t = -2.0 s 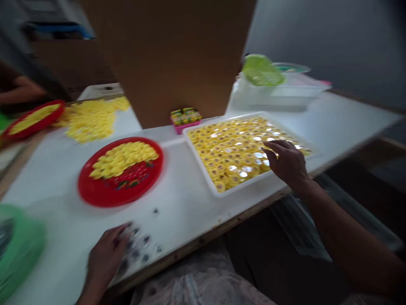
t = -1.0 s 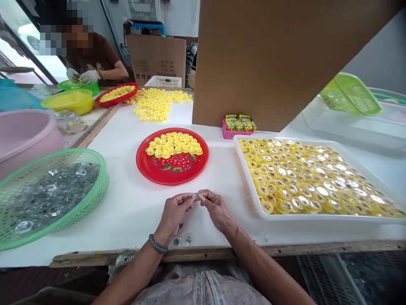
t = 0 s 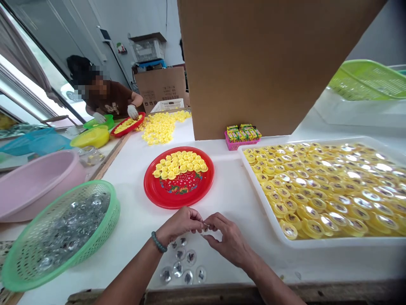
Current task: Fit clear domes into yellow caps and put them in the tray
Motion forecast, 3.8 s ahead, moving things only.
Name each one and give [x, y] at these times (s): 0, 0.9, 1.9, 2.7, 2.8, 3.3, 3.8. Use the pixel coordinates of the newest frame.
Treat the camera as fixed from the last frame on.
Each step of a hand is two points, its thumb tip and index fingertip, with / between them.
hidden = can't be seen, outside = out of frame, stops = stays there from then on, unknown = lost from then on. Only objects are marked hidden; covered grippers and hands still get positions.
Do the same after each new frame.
clear dome with picture: [206, 227] [210, 220] [217, 227] stops
yellow plastic cap: [172, 175] [181, 186] [212, 228] [215, 228] stops
left hand: [203, 227]/[204, 228] [182, 188]/[181, 185] [204, 220]/[213, 215] [210, 224]/[216, 223] [210, 224]/[216, 222] [211, 225]/[216, 224] [211, 225]/[216, 225]
right hand: [207, 234]/[205, 228] [209, 228]/[209, 219] [217, 233]/[217, 228] [219, 230]/[216, 231] [220, 230]/[216, 231] [220, 231]/[215, 229] [220, 232]/[214, 225]

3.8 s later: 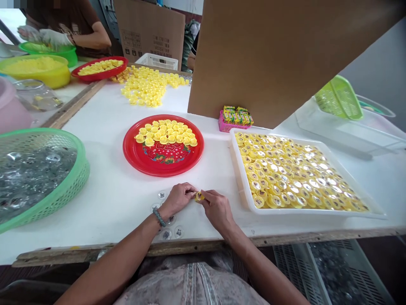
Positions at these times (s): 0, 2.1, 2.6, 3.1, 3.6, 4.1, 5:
yellow plastic cap: [199, 197] hidden [344, 170] hidden hidden hidden hidden
clear dome with picture: hidden hidden hidden hidden [175, 221] [169, 215] [174, 212]
right hand: [202, 200]/[198, 194] [257, 192]/[255, 186] [326, 170]/[328, 168] [318, 165]/[316, 160] [184, 225]/[178, 223] [174, 223]/[170, 220] [175, 218]/[173, 209]

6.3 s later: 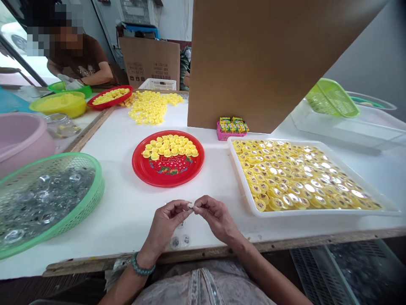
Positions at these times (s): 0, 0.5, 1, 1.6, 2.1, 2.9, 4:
clear dome with picture: [192, 206] [194, 204] [198, 198] [215, 188] [217, 189] [215, 190] [204, 199]
yellow plastic cap: hidden hidden hidden hidden hidden [191, 155] [201, 201]
left hand: [190, 211]/[190, 206] [196, 209]/[191, 208] [197, 200]/[197, 200] [214, 185]/[218, 186] [193, 152]/[189, 150] [189, 157]/[191, 153] [198, 200]/[202, 196]
right hand: [197, 208]/[196, 211] [198, 199]/[195, 197] [199, 203]/[195, 192] [212, 191]/[211, 184] [215, 192]/[214, 185] [213, 193]/[212, 185] [205, 202]/[201, 198]

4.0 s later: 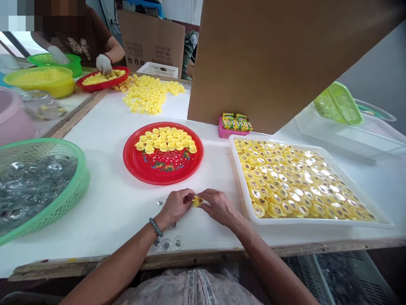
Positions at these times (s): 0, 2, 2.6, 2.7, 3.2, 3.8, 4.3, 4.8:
yellow plastic cap: [196, 202] [361, 184] hidden hidden hidden hidden hidden hidden
clear dome with picture: hidden hidden hidden hidden hidden hidden [189, 224] [195, 213]
right hand: [201, 203]/[196, 199] [354, 184]/[355, 184] [346, 183]/[346, 186] [346, 180]/[340, 180] [195, 217]/[193, 215] [181, 223]/[175, 222] [196, 227]/[187, 218] [197, 216]/[198, 213]

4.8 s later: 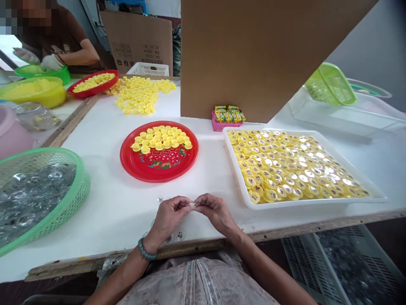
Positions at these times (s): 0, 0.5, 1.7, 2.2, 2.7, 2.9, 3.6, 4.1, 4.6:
clear dome with picture: [192, 205] [193, 198] [211, 176] [213, 180] [211, 181] [211, 181] [209, 184] [202, 191] [196, 191]
yellow plastic cap: [188, 145] [188, 145] [188, 145] [188, 145] [185, 149] [185, 150] [191, 175] [193, 193] [195, 193]
left hand: [192, 207]/[193, 204] [188, 201]/[190, 198] [212, 173]/[214, 176] [187, 143]/[193, 144] [186, 147]/[190, 147] [187, 149]/[190, 148] [194, 176]/[195, 174] [192, 195]/[192, 186] [189, 193]/[194, 191]
right hand: [195, 208]/[195, 205] [199, 199]/[202, 187] [210, 180]/[209, 171] [211, 182]/[211, 174] [209, 183]/[209, 175] [209, 183]/[209, 175] [207, 189]/[207, 180] [201, 198]/[199, 187] [197, 194]/[194, 190]

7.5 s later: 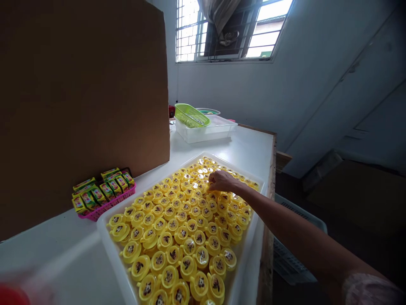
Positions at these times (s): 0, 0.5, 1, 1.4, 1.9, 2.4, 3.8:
right hand: [210, 190]/[212, 186] outside unknown

